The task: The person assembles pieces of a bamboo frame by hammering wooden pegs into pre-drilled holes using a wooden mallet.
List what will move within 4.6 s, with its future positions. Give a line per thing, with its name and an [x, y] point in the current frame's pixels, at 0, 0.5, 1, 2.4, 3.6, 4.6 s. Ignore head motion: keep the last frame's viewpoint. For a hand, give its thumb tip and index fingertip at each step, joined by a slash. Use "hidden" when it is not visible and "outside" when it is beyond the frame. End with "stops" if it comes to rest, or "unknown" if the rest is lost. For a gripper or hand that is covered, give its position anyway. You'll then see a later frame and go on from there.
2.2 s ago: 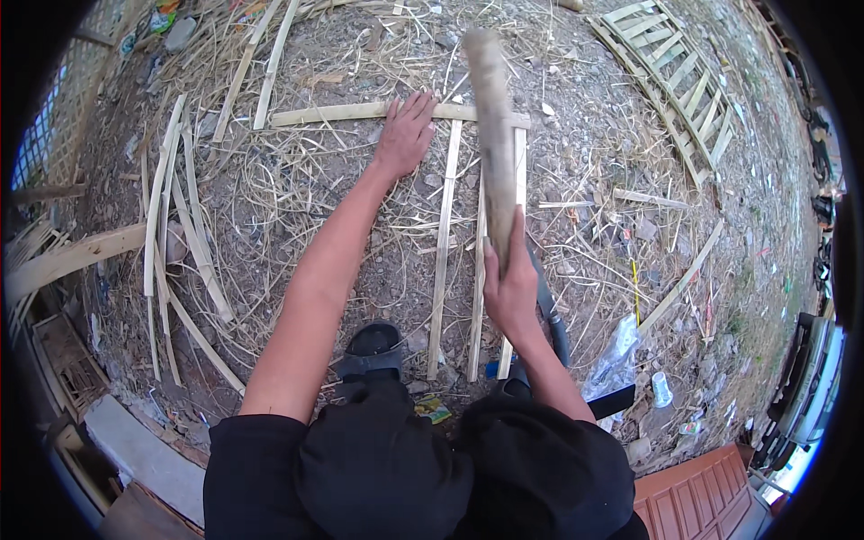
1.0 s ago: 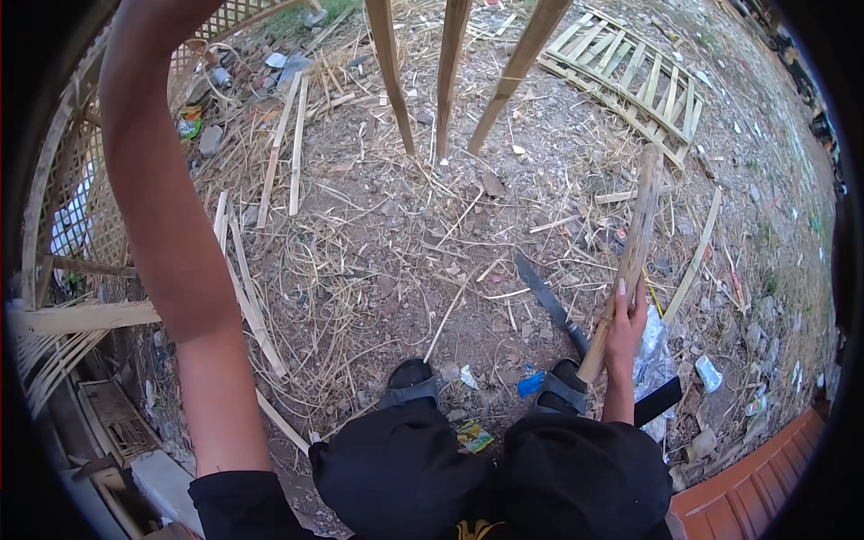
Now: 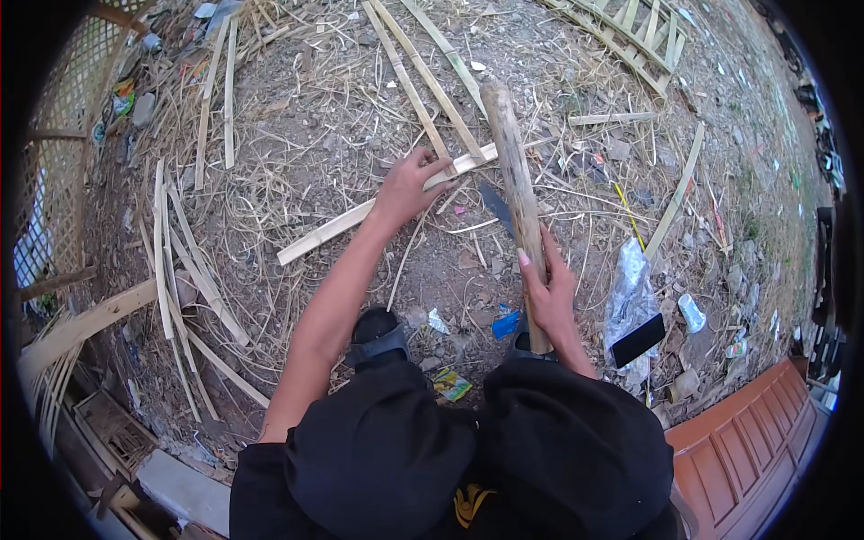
thick wooden stick mallet: [524, 216] [516, 221] [509, 222] [504, 256] [495, 246] [523, 228]
bamboo frame with three slats: [443, 167] [451, 168] [452, 169] [440, 177] [427, 176] [438, 172]
left hand: [446, 188]/[447, 160] [451, 177]/[452, 156] [451, 176]/[454, 157] [444, 190]/[455, 156] [448, 189]/[451, 151] [445, 134]/[453, 104]
right hand: [524, 255]/[543, 223] [515, 260]/[536, 226] [510, 259]/[528, 227] [537, 329]/[546, 288] [524, 313]/[530, 276] [535, 296]/[549, 258]

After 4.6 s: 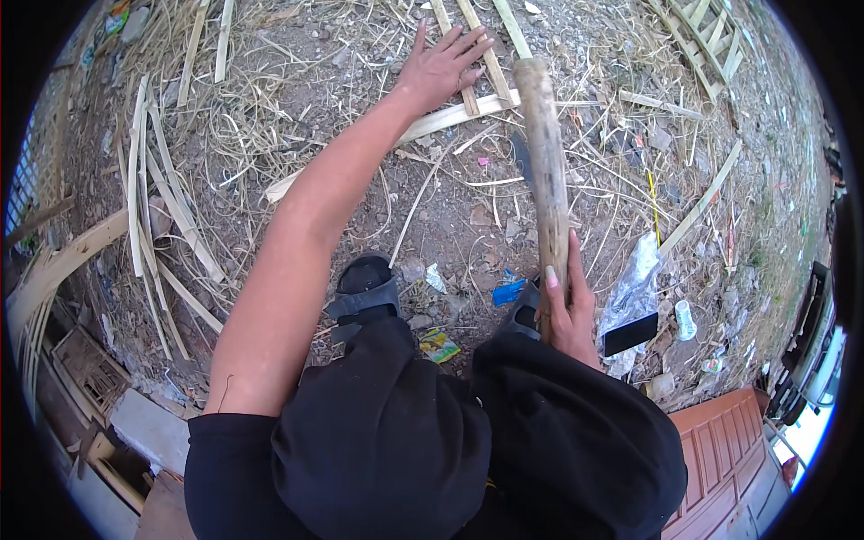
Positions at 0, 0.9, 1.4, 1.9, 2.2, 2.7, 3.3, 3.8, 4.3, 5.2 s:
thick wooden stick mallet: [551, 196] [550, 195] [545, 223] [524, 197] [532, 218] [527, 234] [510, 207] [523, 216] [637, 207] [526, 217]
bamboo frame with three slats: [462, 112] [460, 115] [459, 116] [442, 119] [449, 118] [453, 116] [436, 112] [446, 110] [466, 104] [459, 107]
right hand: [551, 274]/[571, 234] [549, 281]/[569, 237] [566, 303]/[576, 256] [541, 273]/[551, 225] [556, 299]/[567, 253] [551, 310]/[561, 266] [538, 292]/[549, 246] [547, 287]/[559, 242] [622, 257]/[655, 196] [459, 277]/[508, 251]

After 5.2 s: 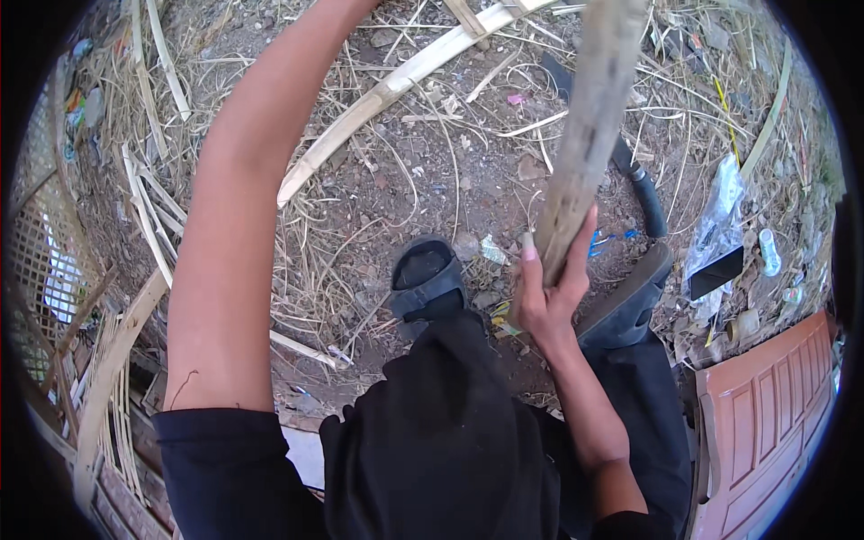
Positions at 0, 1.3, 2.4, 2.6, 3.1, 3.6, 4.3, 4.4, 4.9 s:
thick wooden stick mallet: [583, 155] [523, 136] [585, 145] [588, 158] [607, 179] [577, 181] [609, 179] [598, 162] [659, 119]
bamboo frame with three slats: [462, 36] [461, 44] [472, 29] [474, 33] [482, 35] [505, 33] [468, 38] [483, 26] [481, 12]
left hand: outside outside outside [447, 6]/outside [452, 78]/[424, 60] [470, 87]/[460, 70] [434, 90]/[422, 55] [452, 97]/[439, 56] [459, 61]/[438, 27]
right hand: [517, 245]/[570, 201] [512, 242]/[555, 184] [574, 229]/[596, 198] [567, 218]/[596, 193] [607, 241]/[630, 220] [584, 245]/[609, 221] [628, 248]/[652, 212] [615, 228]/[641, 196] [639, 176]/[660, 156]

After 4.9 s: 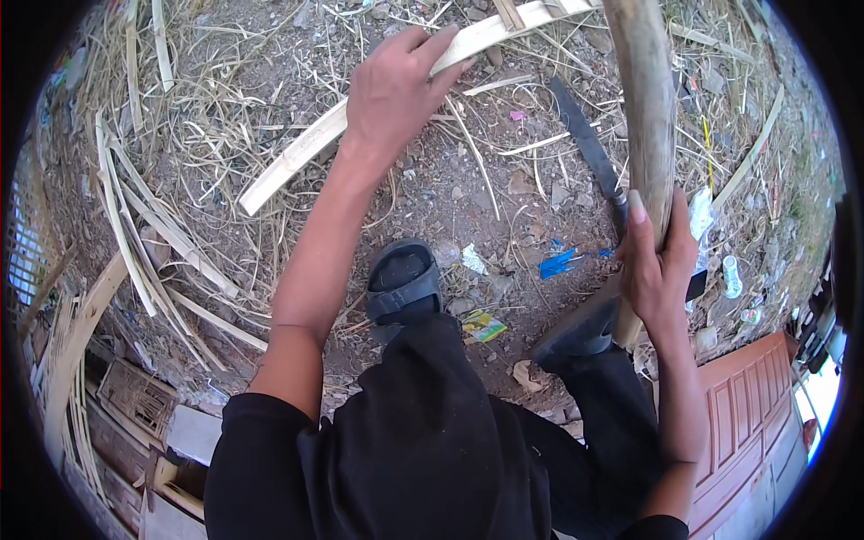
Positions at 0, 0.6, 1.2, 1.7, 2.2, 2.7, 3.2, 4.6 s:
thick wooden stick mallet: [651, 155] [549, 133] [528, 150] [561, 158] [551, 163] [548, 161] [547, 160] [525, 146]
bamboo frame with three slats: [497, 27] [478, 14] [465, 16] [483, 10] [490, 5] [492, 11] [488, 12] [448, 39]
left hand: [467, 71]/[452, 34] [453, 49]/[443, 22] [461, 54]/[442, 15] [488, 41]/[451, 10] [490, 23]/[458, 11] [479, 23]/[449, 10] [478, 23]/[459, 12] [444, 57]/[440, 15]
right hand: [627, 204]/[645, 187] [539, 185]/[558, 170] [531, 185]/[538, 179] [540, 186]/[545, 193] [537, 184]/[536, 190] [533, 182]/[532, 187] [531, 181]/[531, 185] [520, 169]/[538, 165]

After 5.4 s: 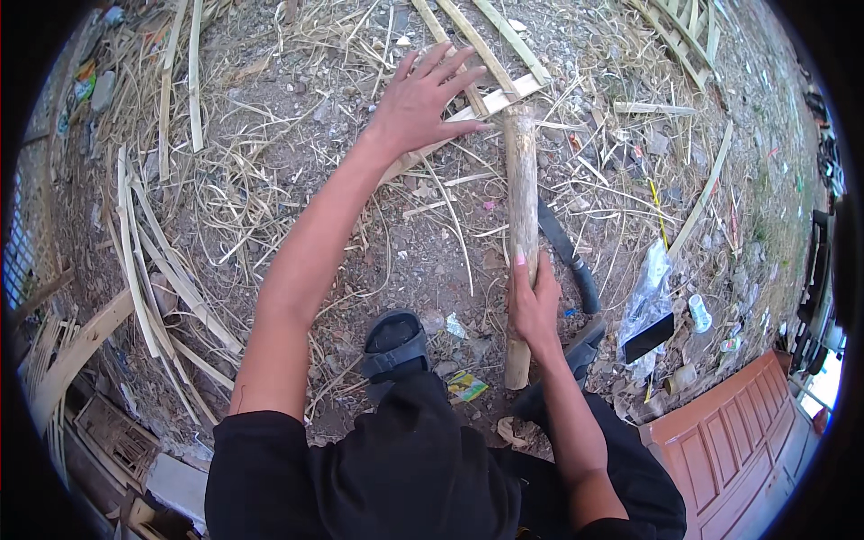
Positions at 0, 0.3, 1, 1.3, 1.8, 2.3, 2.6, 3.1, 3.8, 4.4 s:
thick wooden stick mallet: [524, 236] [515, 237] [510, 239] [509, 242] [506, 239] [504, 238] [498, 235] [521, 232] [494, 230] [542, 198]
bamboo frame with three slats: [473, 111] [468, 116] [455, 123] [457, 120] [457, 120] [454, 121] [449, 120] [463, 122] [485, 106] [465, 119]
left hand: [479, 120]/[478, 67] [474, 131]/[480, 71] [463, 141]/[466, 74] [461, 138]/[465, 74] [458, 139]/[464, 73] [456, 138]/[463, 74] [457, 137]/[463, 76] [467, 135]/[467, 76] [461, 134]/[467, 73] [471, 146]/[457, 60]
right hand: [516, 257]/[520, 263] [511, 261]/[515, 264] [507, 268]/[524, 252] [504, 266]/[521, 249] [502, 264]/[518, 252] [501, 263]/[516, 252] [496, 260]/[511, 247] [517, 260]/[523, 252] [489, 247]/[502, 240] [525, 231]/[523, 237]

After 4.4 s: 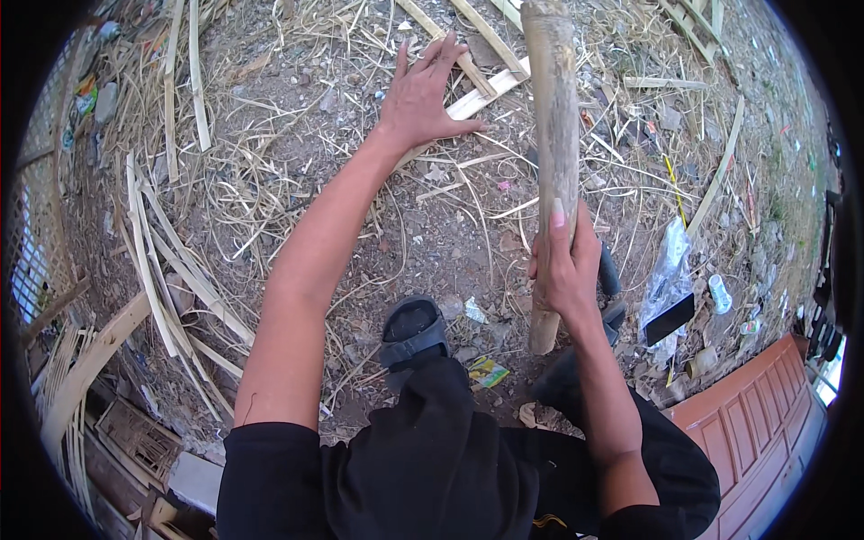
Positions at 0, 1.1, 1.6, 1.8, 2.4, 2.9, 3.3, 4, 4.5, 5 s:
thick wooden stick mallet: [558, 175] [580, 182] [564, 203] [569, 201] [557, 205] [510, 209] [524, 196] [522, 205] [553, 199] [563, 201]
bamboo frame with three slats: [475, 100] [477, 100] [482, 95] [484, 94] [481, 97] [452, 114] [467, 104] [462, 107] [480, 98] [479, 71]
left hand: [482, 127]/[462, 41] [486, 134]/[465, 45] [487, 107]/[469, 56] [484, 102]/[468, 58] [483, 100]/[470, 57] [466, 147]/[469, 58] [466, 137]/[474, 55] [476, 132]/[472, 49] [476, 127]/[473, 55] [465, 102]/[472, 39]
right hand: [542, 209]/[540, 217] [555, 210]/[568, 211] [543, 238]/[561, 231] [550, 232]/[568, 229] [538, 236]/[557, 227] [505, 237]/[529, 212] [517, 223]/[531, 227] [521, 224]/[529, 226] [549, 217]/[540, 228] [558, 214]/[547, 223]

